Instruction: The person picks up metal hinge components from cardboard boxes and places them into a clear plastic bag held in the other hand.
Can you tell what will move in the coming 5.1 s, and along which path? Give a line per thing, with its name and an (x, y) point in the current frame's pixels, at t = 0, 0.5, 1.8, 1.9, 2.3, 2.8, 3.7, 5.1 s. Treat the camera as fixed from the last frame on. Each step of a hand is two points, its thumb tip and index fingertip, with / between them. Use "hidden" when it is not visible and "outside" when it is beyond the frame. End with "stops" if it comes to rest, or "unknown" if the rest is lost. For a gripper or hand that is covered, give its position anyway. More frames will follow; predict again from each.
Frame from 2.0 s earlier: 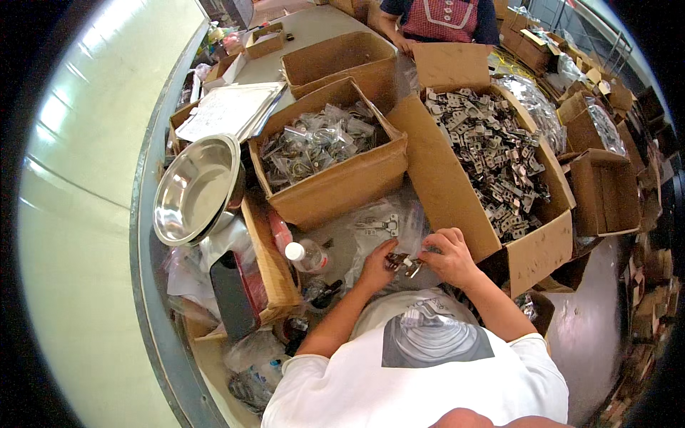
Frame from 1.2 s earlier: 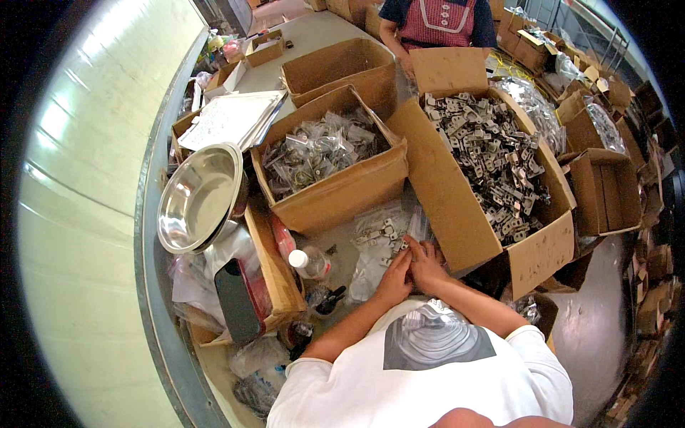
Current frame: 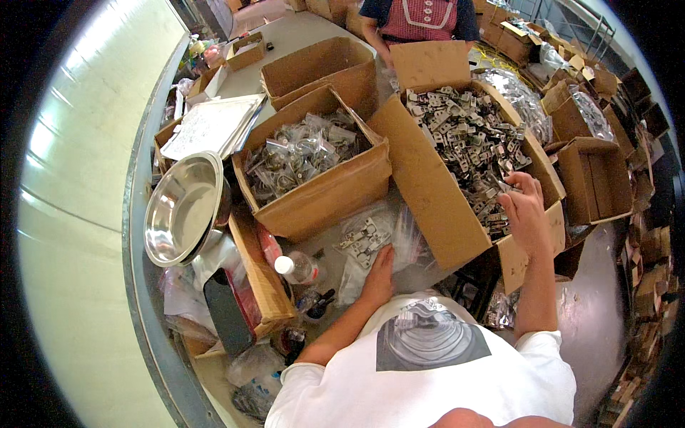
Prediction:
clear plastic zip bag: (364, 246) (367, 245) (391, 262) (391, 263) (423, 281) (470, 293) (528, 302) (528, 302)
metal hinge: (507, 187) (404, 266) hidden hidden hidden hidden hidden hidden
left hand: (387, 275)/(392, 249) (394, 276)/(396, 249) (378, 241)/(375, 238) (377, 240)/(375, 237) (401, 269)/(399, 266) (423, 285)/(419, 284) (400, 267)/(399, 269) (392, 259)/(395, 273)
right hand: (497, 197)/(502, 201) (408, 264)/(403, 273) (394, 245)/(394, 233) (393, 241)/(393, 232) (425, 270)/(423, 265) (488, 306)/(497, 303) (432, 297)/(435, 284) (414, 275)/(408, 266)

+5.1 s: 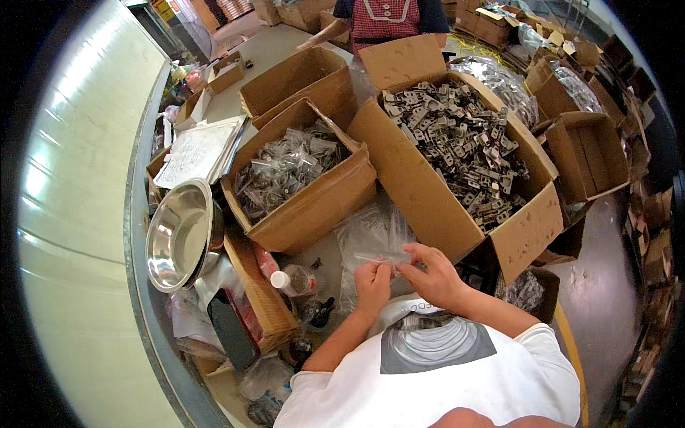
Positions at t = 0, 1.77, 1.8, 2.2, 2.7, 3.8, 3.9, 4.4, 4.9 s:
clear plastic zip bag: (382, 267) (398, 264) (399, 264) (412, 284) (381, 255) (363, 246) stops
metal hinge: hidden (394, 259) (395, 259) (384, 270) (368, 285) (352, 247) stops
metal hinge: hidden hidden hidden hidden (490, 184) (381, 261) (387, 258) (424, 280) (409, 269)
left hand: (386, 262)/(391, 276) (391, 269)/(396, 242) (391, 269)/(396, 242) (412, 280)/(420, 253) (364, 255)/(367, 228) (356, 251)/(358, 253) (364, 253)/(365, 253) (392, 288)/(390, 268) (392, 269)/(390, 260)
right hand: (409, 275)/(402, 267) (427, 257)/(423, 249) (428, 257)/(424, 250) (418, 264)/(413, 257) (486, 198)/(489, 194) (398, 281)/(396, 262) (397, 273)/(401, 272) (434, 274)/(434, 287) (423, 273)/(422, 280)

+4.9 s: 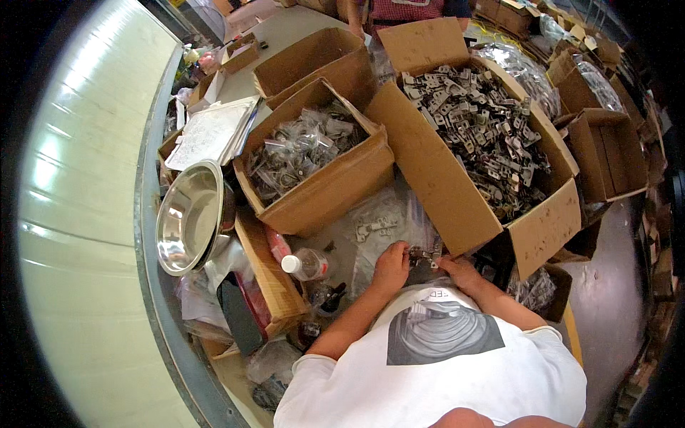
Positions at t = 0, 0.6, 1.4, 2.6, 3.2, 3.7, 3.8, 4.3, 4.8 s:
metal hinge: (424, 257) (423, 254) (398, 247) (375, 236) stops
metal hinge: hidden hidden hidden hidden hidden (509, 173) (509, 166) (445, 264) (411, 266)
left hand: (406, 256)/(405, 247) (409, 254)/(411, 248) (409, 263)/(414, 259) (390, 264)/(392, 258) (399, 265)/(406, 254) (397, 264)/(401, 247) (396, 263)/(398, 242) (395, 266)/(400, 254) (397, 265)/(402, 242)
right hand: (437, 262)/(436, 270) (427, 264)/(426, 266) (414, 259)/(423, 251) (507, 180)/(507, 174) (513, 180)/(507, 175) (507, 177)/(510, 171) (511, 172)/(515, 167) (452, 249)/(461, 247) (414, 255)/(418, 263)

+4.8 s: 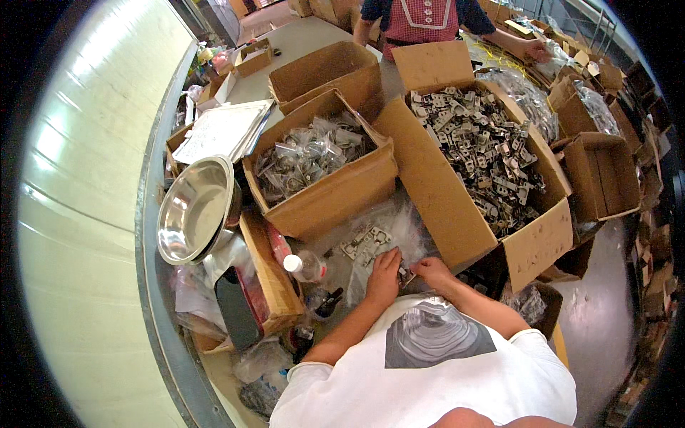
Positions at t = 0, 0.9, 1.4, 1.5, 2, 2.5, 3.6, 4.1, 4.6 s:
clear plastic zip bag: (367, 246) (374, 247) (376, 246) (374, 246) (391, 273) (418, 284) (531, 303) stops
clear plastic zip bag: hidden hidden hidden hidden hidden hidden hidden (391, 228) (385, 247)
metal hinge: (407, 276) (397, 255) (388, 254) (388, 254) hidden hidden hidden hidden hidden
left hand: (393, 275)/(399, 253) (406, 279)/(411, 255) (394, 288)/(395, 278) (388, 289)/(386, 285) (350, 255)/(343, 245) (401, 267)/(378, 276) (419, 254)/(411, 239) (387, 237)/(382, 241) (395, 253)/(402, 254)
right hand: (410, 267)/(413, 275) (400, 272)/(401, 271) (417, 269)/(418, 261) (413, 265)/(411, 256) (406, 253)/(408, 249) (416, 270)/(416, 260) (550, 310)/(553, 306) (474, 320)/(480, 315) (408, 260)/(405, 248)

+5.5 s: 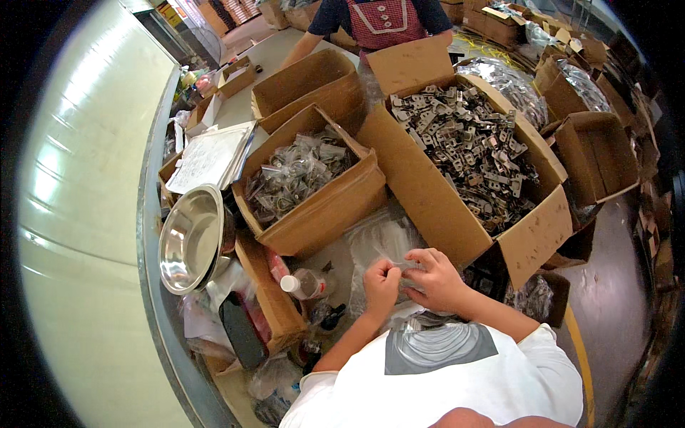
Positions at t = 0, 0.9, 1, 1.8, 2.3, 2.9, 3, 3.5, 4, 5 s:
clear plastic zip bag: (405, 278) (383, 247) (386, 243) (375, 249) (377, 249) (374, 249) (372, 250) (374, 255) stops
metal hinge: hidden hidden (518, 183) (402, 272) (363, 258) stops
metal hinge: hidden hidden hidden hidden hidden (461, 186) (404, 224) (389, 273) (397, 272) (379, 262)
left hand: (396, 270)/(392, 275) (359, 261)/(364, 242) (379, 265)/(383, 248) (397, 279)/(392, 252) (390, 285)/(394, 267) (389, 277)/(391, 258) (388, 280)/(390, 259) (398, 277)/(403, 251) (401, 279)/(408, 256) (396, 284)/(404, 268)
right hand: (414, 284)/(412, 278) (520, 194)/(524, 182) (517, 195)/(523, 189) (401, 261)/(398, 266) (486, 207)/(487, 200) (502, 192)/(505, 188) (476, 216)/(484, 212) (413, 260)/(414, 258) (415, 276)/(417, 245) (415, 260)/(414, 254)

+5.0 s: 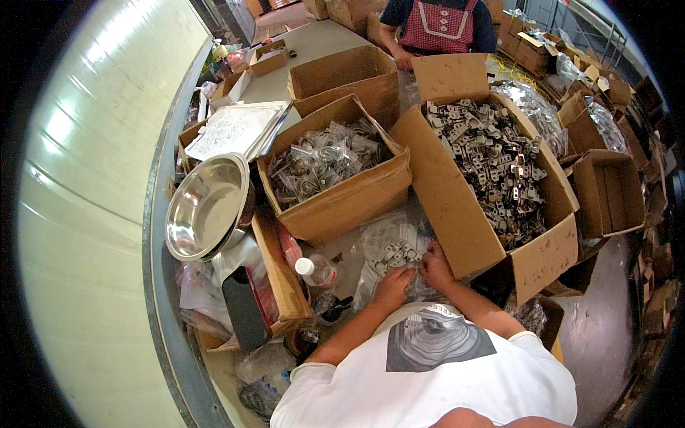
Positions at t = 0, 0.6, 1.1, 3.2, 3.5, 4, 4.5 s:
clear plastic zip bag: (387, 253) (375, 256) (388, 244) (393, 240) (414, 230) (409, 273) (428, 286)
metal hinge: hidden hidden (521, 193) (397, 244) hidden hidden hidden
left hand: (402, 286)/(412, 270) (398, 282)/(404, 268) (402, 280)/(411, 263) (391, 265)/(390, 262) (393, 237)/(390, 235) (396, 254)/(390, 256) (404, 266)/(402, 268)
right hand: (424, 265)/(423, 259) (479, 224)/(488, 225) (523, 207)/(528, 206) (437, 300)/(439, 273) (412, 293)/(407, 266) (424, 263)/(426, 247) (460, 277)/(460, 271)

